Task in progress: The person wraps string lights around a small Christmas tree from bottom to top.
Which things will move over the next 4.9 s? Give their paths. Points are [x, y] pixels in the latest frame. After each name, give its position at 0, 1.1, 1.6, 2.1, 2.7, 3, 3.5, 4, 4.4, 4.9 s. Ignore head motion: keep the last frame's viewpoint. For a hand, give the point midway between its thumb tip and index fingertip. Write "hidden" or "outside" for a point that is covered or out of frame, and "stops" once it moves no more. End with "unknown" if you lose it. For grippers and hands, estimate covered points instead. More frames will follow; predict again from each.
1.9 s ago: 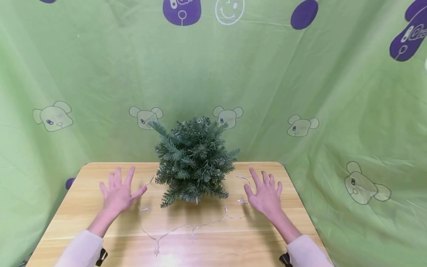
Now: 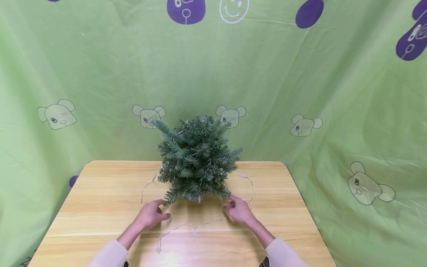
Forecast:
star string lights: [195, 228] [195, 228] [196, 228] [198, 228] [201, 225] [208, 221] [197, 218] [193, 212] [192, 206] [197, 201]
left hand: [178, 208] [177, 232] [175, 233] [176, 232] [177, 228] [169, 226] [154, 223] [143, 216] [132, 210] [132, 209]
right hand: [234, 203] [235, 214] [236, 221] [238, 222] [243, 217] [250, 212] [264, 210] [276, 205] [283, 202] [291, 191]

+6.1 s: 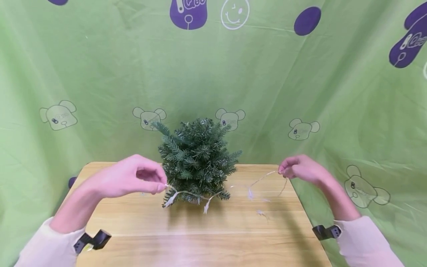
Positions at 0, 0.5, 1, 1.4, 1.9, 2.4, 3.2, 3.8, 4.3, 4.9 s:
star string lights: [209, 199] [212, 186] [218, 197] [230, 197] [236, 192] [240, 195] [240, 203] [251, 198] [252, 198] [255, 203]
left hand: [175, 189] [189, 164] [210, 179] [231, 183] [245, 183] [245, 189] [244, 187] [271, 180] [284, 185] [277, 197]
right hand: [291, 174] [293, 176] [293, 176] [297, 178] [299, 178] [299, 179] [301, 178] [303, 173] [306, 170] [308, 170]

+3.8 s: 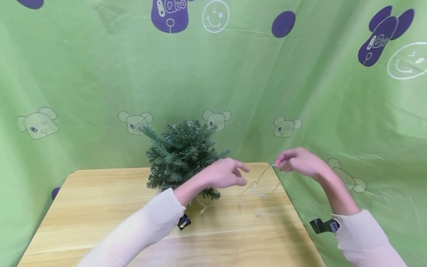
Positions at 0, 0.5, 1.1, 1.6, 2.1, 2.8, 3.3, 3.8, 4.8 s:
star string lights: [240, 195] [241, 195] [245, 200] [243, 212] [231, 203] [232, 168] [226, 154] [228, 159] [221, 154]
left hand: [258, 177] [271, 180] [264, 193] [272, 190] [265, 177] [265, 150] [250, 128] [253, 107] [239, 94]
right hand: [288, 167] [290, 165] [292, 165] [297, 160] [302, 160] [297, 156] [295, 145] [294, 140] [284, 137]

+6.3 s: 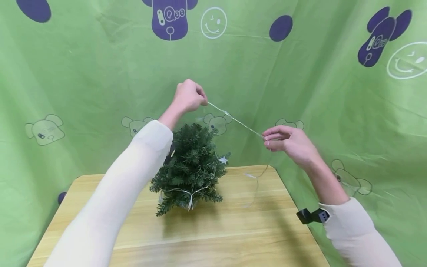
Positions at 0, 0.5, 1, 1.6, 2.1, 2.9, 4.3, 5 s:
left hand: [217, 103] [205, 104] [202, 106] [201, 103] [207, 96] [205, 101] [183, 114] [182, 122]

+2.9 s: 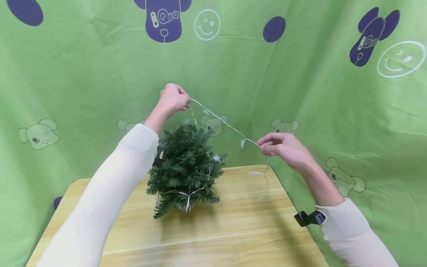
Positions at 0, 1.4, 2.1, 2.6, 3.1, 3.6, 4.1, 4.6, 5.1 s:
star string lights: [214, 157] [212, 157] [213, 157] [213, 157] [214, 157] [212, 157] [210, 155] [207, 150] [194, 146]
left hand: [200, 102] [179, 115] [178, 124] [215, 121] [229, 137] [212, 113] [188, 109] [168, 117] [152, 137]
right hand: [268, 146] [266, 138] [268, 142] [266, 142] [267, 141] [259, 148] [251, 150] [249, 149] [248, 154]

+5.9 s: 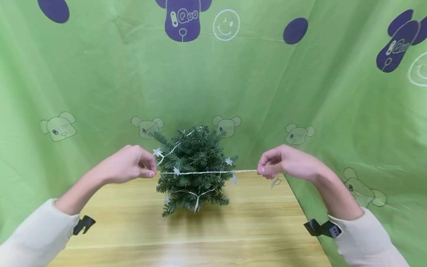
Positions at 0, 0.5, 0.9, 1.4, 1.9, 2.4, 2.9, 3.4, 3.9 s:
star string lights: [202, 173] [202, 174] [203, 173] [205, 176] [208, 181] [210, 180] [209, 178] [209, 176] [215, 181]
left hand: [164, 175] [167, 179] [172, 179] [181, 168] [244, 159] [256, 164] [250, 160] [251, 158] [268, 166]
right hand: [270, 173] [279, 173] [282, 169] [282, 165] [270, 158] [270, 158] [269, 160] [276, 166] [281, 170]

